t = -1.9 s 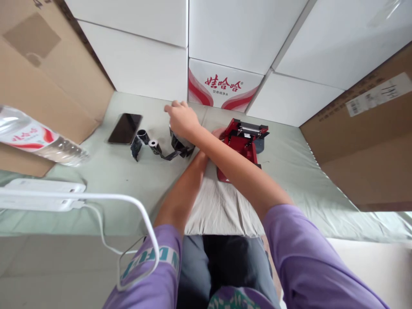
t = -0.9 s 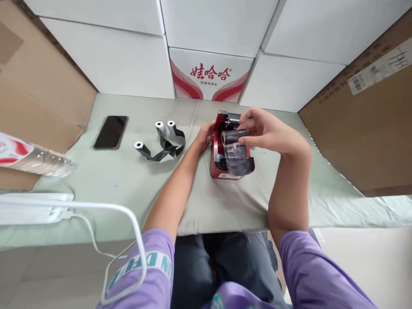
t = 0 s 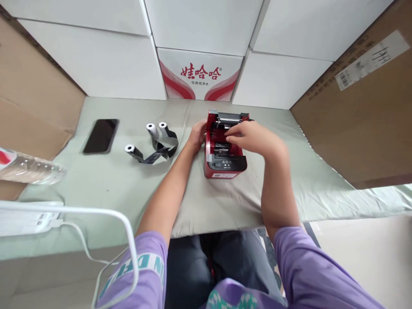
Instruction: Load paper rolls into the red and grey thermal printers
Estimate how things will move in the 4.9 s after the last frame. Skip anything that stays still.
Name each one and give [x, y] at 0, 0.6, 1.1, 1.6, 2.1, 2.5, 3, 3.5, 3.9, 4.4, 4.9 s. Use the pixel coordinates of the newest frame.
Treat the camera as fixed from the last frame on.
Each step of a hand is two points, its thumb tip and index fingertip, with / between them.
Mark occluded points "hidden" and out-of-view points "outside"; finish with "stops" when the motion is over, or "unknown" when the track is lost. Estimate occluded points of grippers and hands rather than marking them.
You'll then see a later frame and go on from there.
red thermal printer: [225, 150] [225, 152] [227, 154] [228, 154] [224, 154] [224, 155] [221, 139] [209, 122] [210, 126] stops
small grey thermal printer: [247, 129] [247, 129] [247, 129] [247, 129] [247, 129] [247, 129] [247, 129] [247, 129] [241, 129] [238, 152] [238, 152]
left hand: [208, 119]/[212, 123] [227, 155]/[227, 159] [225, 156]/[225, 157] [223, 158]/[222, 160] [209, 148]/[208, 131] [207, 145]/[206, 135] [195, 142]/[199, 136] [191, 132]/[190, 124] [223, 161]/[227, 158] [223, 165]/[228, 157] [221, 161]/[223, 155]
right hand: [229, 138]/[226, 141] [246, 128]/[238, 120] [251, 133]/[240, 126] [242, 139]/[240, 129] [238, 148]/[235, 127] [236, 144]/[239, 130] [218, 158]/[235, 124] [214, 138]/[226, 117] [231, 140]/[252, 126] [227, 166]/[249, 143] [228, 165]/[248, 145]

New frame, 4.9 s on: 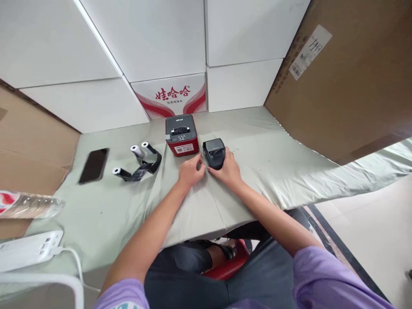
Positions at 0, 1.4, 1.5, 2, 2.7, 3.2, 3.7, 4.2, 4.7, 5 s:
black paper roll: hidden [216, 146] [215, 146] [162, 131] [104, 144] [110, 150] [115, 156] stops
black paper roll: [121, 173] [121, 173] [121, 173] [121, 173] [121, 173] [121, 173] [158, 125] [211, 139] [219, 134] [216, 139]
left hand: [202, 165]/[204, 160] [202, 168]/[207, 168] stops
right hand: [209, 168]/[224, 145] [223, 147]/[213, 145] [223, 147]/[214, 145] [158, 124]/[161, 126] [99, 145]/[100, 140] [107, 165]/[108, 162] [139, 128]/[147, 123] [208, 144]/[214, 136] [214, 137]/[218, 131] [215, 141]/[214, 134]

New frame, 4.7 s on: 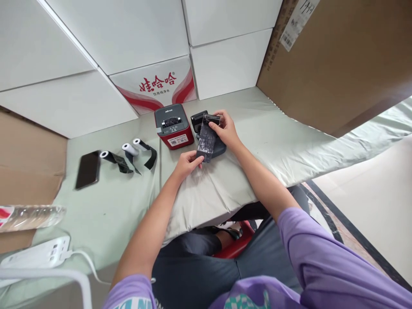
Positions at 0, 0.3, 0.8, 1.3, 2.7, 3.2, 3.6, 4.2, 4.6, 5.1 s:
small grey thermal printer: [210, 139] [210, 139] [210, 139] [210, 139] [212, 144] [209, 143] [209, 118] [212, 121] stops
black paper roll: [212, 120] [210, 126] [207, 131] [206, 135] hidden hidden hidden hidden hidden hidden
left hand: [206, 157]/[202, 162] [207, 162]/[203, 167] [209, 164]/[207, 166] [209, 164]/[208, 166] [208, 165]/[208, 166] [208, 165]/[206, 168] [205, 161]/[205, 165] [174, 146]/[162, 129] [175, 145]/[161, 126] [176, 146]/[165, 130]
right hand: [207, 124]/[211, 117] [209, 128]/[207, 121] [210, 133]/[203, 126] [207, 129]/[206, 129] [220, 139]/[215, 127] [205, 154]/[217, 132] [203, 126]/[218, 111] [186, 138]/[193, 113] [180, 144]/[190, 119] [180, 144]/[187, 120]

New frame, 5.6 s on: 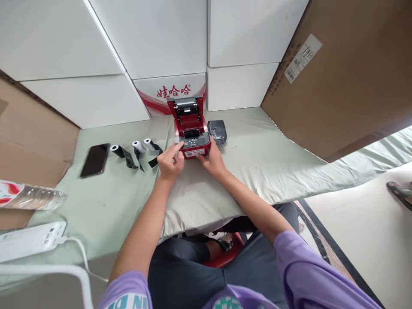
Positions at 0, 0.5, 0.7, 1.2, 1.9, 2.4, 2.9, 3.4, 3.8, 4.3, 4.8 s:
red thermal printer: [191, 135] [199, 146] [197, 149] [193, 153] stops
black paper roll: [191, 134] [191, 134] [191, 134] [191, 134] [191, 134] [191, 134] [191, 134] [191, 134] [179, 155] [180, 145] [173, 148]
left hand: [179, 152]/[182, 143] [188, 161]/[189, 153] [187, 165]/[188, 157] [177, 165]/[179, 157] [176, 162]/[179, 153] [175, 158]/[175, 150] [183, 147]/[176, 131] [182, 145]/[175, 130] stops
right hand: [197, 155]/[206, 133] [202, 167]/[212, 147] [201, 170]/[210, 149] [199, 174]/[207, 151] [200, 174]/[208, 151] [200, 172]/[207, 152] [201, 172]/[208, 152] [208, 158]/[205, 147] [197, 150]/[197, 154] [188, 139]/[191, 146] [189, 144]/[194, 147]

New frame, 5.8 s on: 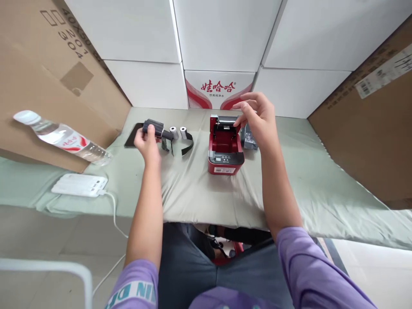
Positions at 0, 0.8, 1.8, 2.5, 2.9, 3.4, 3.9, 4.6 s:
black paper roll: [153, 129] [197, 139] [139, 137] [150, 144] [140, 135] [147, 138] hidden hidden
black paper roll: [157, 132] [157, 132] [157, 132] [157, 132] [157, 132] [157, 132] [157, 132] [171, 122]
left hand: [150, 124]/[151, 130] [195, 141]/[194, 141] [144, 142]/[135, 136] [139, 129]/[145, 132] [145, 140]/[144, 132] [148, 142]/[147, 135] [158, 133]/[158, 126] [171, 107]/[174, 106]

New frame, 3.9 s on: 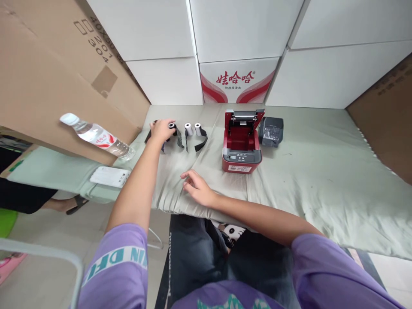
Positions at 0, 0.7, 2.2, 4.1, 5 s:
black paper roll: [173, 129] [185, 119] [236, 124] [238, 147] [243, 142]
left hand: [174, 130]/[174, 123] [186, 103]/[188, 102] [235, 128]/[237, 122] [239, 142]/[241, 144] [246, 122]/[239, 131]
right hand: [183, 184]/[181, 180] [177, 224]/[179, 223] [177, 234]/[180, 232] unknown

